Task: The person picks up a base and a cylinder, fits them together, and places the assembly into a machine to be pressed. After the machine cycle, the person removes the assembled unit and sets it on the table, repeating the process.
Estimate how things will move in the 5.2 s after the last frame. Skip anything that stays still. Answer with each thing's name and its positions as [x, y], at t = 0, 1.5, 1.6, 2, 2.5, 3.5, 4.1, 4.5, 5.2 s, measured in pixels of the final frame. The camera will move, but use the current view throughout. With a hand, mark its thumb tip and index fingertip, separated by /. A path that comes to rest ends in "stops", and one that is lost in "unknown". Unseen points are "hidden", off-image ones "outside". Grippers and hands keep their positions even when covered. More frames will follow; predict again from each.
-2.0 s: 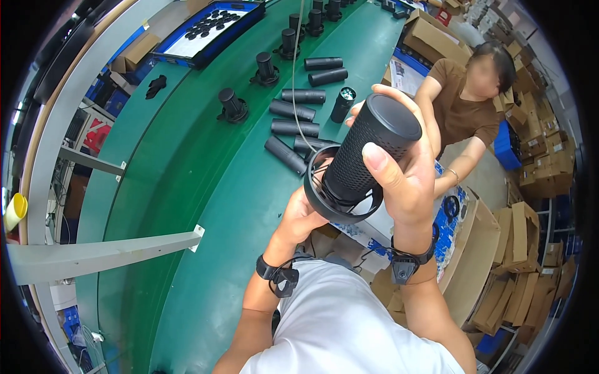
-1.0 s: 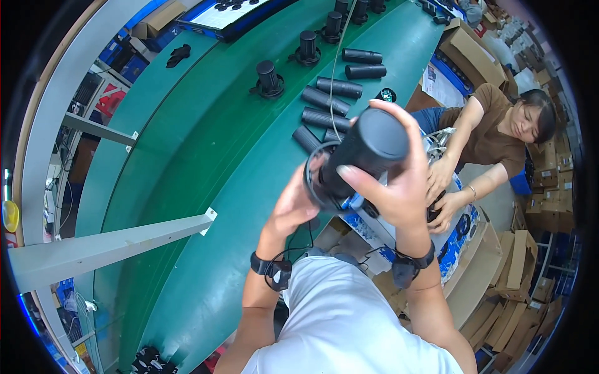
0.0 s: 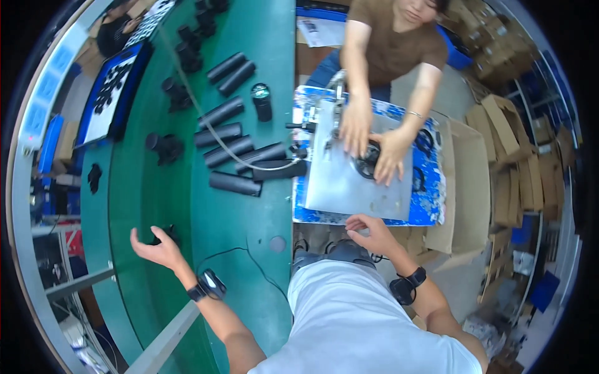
black perforated cylinder: [235, 183] [235, 183] [235, 183] [235, 183] [232, 182] [377, 213] [390, 158] [385, 159] [384, 157]
left hand: [151, 228]/[135, 231] [363, 181]/[358, 171] [364, 181]/[358, 172] [368, 182]/[363, 174] [229, 171]/[219, 189] [340, 211]/[364, 215] [349, 204]/[353, 202] stops
right hand: [351, 234]/[349, 223] [372, 156]/[376, 150] [373, 156]/[377, 151] [372, 155]/[381, 152] [395, 161]/[395, 168] [415, 216]/[396, 180] [385, 173]/[393, 147] [372, 160]/[386, 141] [379, 157]/[386, 142]

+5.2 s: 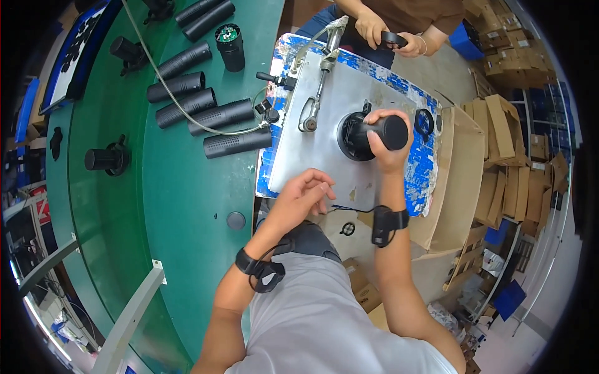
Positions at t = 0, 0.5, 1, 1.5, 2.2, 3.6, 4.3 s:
black perforated cylinder: [377, 135] [379, 135] [383, 135] [429, 209] hidden [92, 246] [88, 271]
black ring base: [358, 137] [358, 137] [358, 137] [359, 206] [260, 353] [104, 233] [102, 259]
left hand: [324, 183]/[329, 181] [270, 69]/[267, 65] [276, 77]/[263, 86] [289, 168]/[291, 120] [277, 287]/[194, 194] [102, 217]/[96, 231] [229, 160]/[214, 140]
right hand: [371, 133]/[384, 116] [368, 140]/[381, 119] [370, 138]/[384, 118] [434, 165]/[414, 94] [269, 339]/[262, 183] [306, 227]/[299, 215] [306, 237]/[301, 222]

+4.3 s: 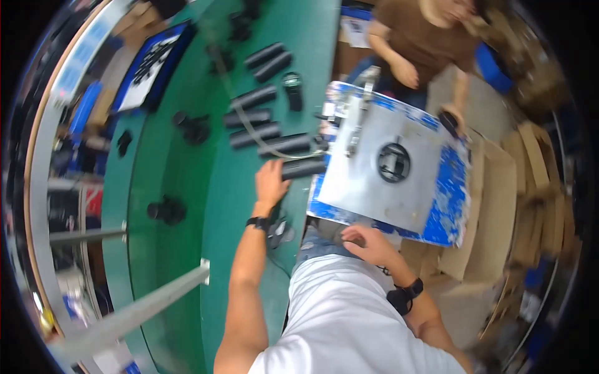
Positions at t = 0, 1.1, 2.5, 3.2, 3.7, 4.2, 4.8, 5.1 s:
black perforated cylinder: [301, 167] [414, 137] [443, 208] [414, 155] [405, 154] [406, 156] [415, 152] [366, 172]
black ring base: [393, 163] [393, 163] [393, 163] [393, 163] [393, 163] [393, 163] [399, 157] [344, 179]
left hand: [290, 182]/[280, 163] [384, 185]/[385, 172] [402, 218]/[403, 187] [369, 195]/[372, 191] [369, 198]/[373, 195] [326, 115]/[326, 108] [321, 122]/[320, 110] [331, 195]/[317, 140]
right hand: [348, 247]/[345, 234] [401, 163]/[427, 131] [474, 222]/[473, 186] [405, 150]/[419, 135] [398, 160]/[404, 143] [396, 159]/[405, 146] [426, 151]/[436, 139] [339, 202]/[350, 151]

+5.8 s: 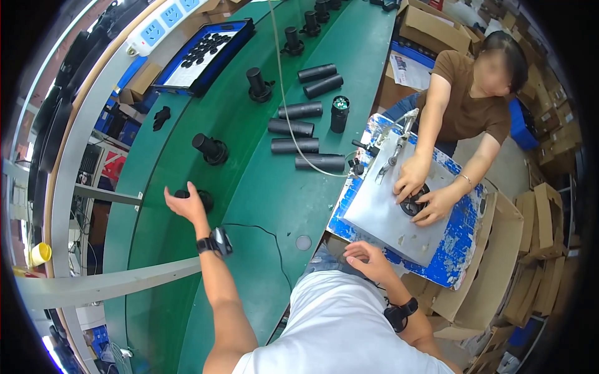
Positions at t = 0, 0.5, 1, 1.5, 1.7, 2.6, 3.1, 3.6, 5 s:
black perforated cylinder: [186, 197] [205, 193] stops
black perforated cylinder: [320, 163] [319, 163] [297, 228] [388, 253] [418, 247] [426, 271] [419, 271] [416, 271] [414, 270]
black ring base: [200, 202] [216, 196] stops
left hand: [191, 184]/[173, 187] [305, 178]/[301, 155] [283, 240]/[270, 222] [365, 229]/[370, 206] [377, 246]/[383, 235] [385, 282]/[393, 247] [375, 285]/[381, 253] [375, 286]/[379, 254] [380, 286]/[386, 253]
right hand: [350, 260]/[348, 249] [365, 265]/[365, 255] [353, 256]/[356, 241] [391, 245]/[372, 226] [417, 237]/[412, 220] [443, 290]/[450, 257] [435, 283]/[436, 251] [432, 282]/[434, 250] [426, 280]/[428, 250]

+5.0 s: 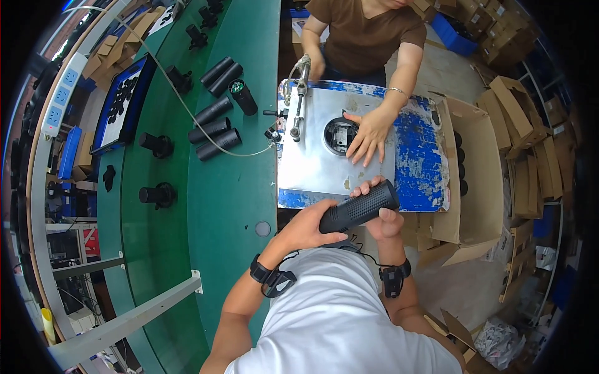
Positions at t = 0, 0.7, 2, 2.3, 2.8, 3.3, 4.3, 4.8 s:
black perforated cylinder: [359, 208] [347, 162] [373, 174] [373, 179] [356, 118] [346, 127] [350, 125] [342, 68]
black ring base: [342, 136] [342, 136] [342, 136] [342, 136] [342, 136] [342, 136] [342, 136] [316, 93]
left hand: [343, 239]/[337, 203] [331, 175]/[333, 148] [353, 205]/[344, 165] [343, 188]/[347, 179] [321, 174]/[326, 171] [321, 178]/[326, 175] [278, 113]/[274, 120] [257, 126]/[251, 107]
right hand: [384, 213]/[375, 181] [353, 136]/[358, 129] [407, 179]/[401, 148] [413, 191]/[408, 155] [359, 118]/[367, 101] [339, 124]/[355, 115] [344, 137]/[347, 119] [351, 113]/[358, 63]

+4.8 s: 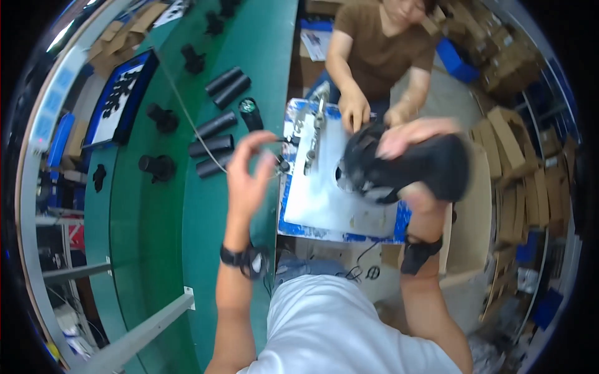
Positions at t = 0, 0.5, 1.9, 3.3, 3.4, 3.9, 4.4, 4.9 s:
black perforated cylinder: [419, 168] [206, 245] [149, 219] stops
black perforated cylinder: [214, 165] [214, 165] [232, 177] [399, 220] [408, 200] [386, 166] [388, 165] [410, 224]
black ring base: [373, 165] [221, 238] [160, 221] stops
left hand: [281, 162]/[275, 137] [226, 242]/[208, 230] [226, 196]/[218, 183] [356, 246]/[355, 222] [356, 221]/[356, 200] [355, 193]/[349, 181] [357, 194]/[348, 185] [370, 237]/[375, 224]
right hand: [405, 200]/[420, 144] [246, 261]/[237, 224] [321, 226]/[316, 222] [400, 218]/[415, 191] [396, 196]/[422, 174] [362, 170]/[384, 136] [366, 171]/[385, 143] [438, 230]/[440, 204]

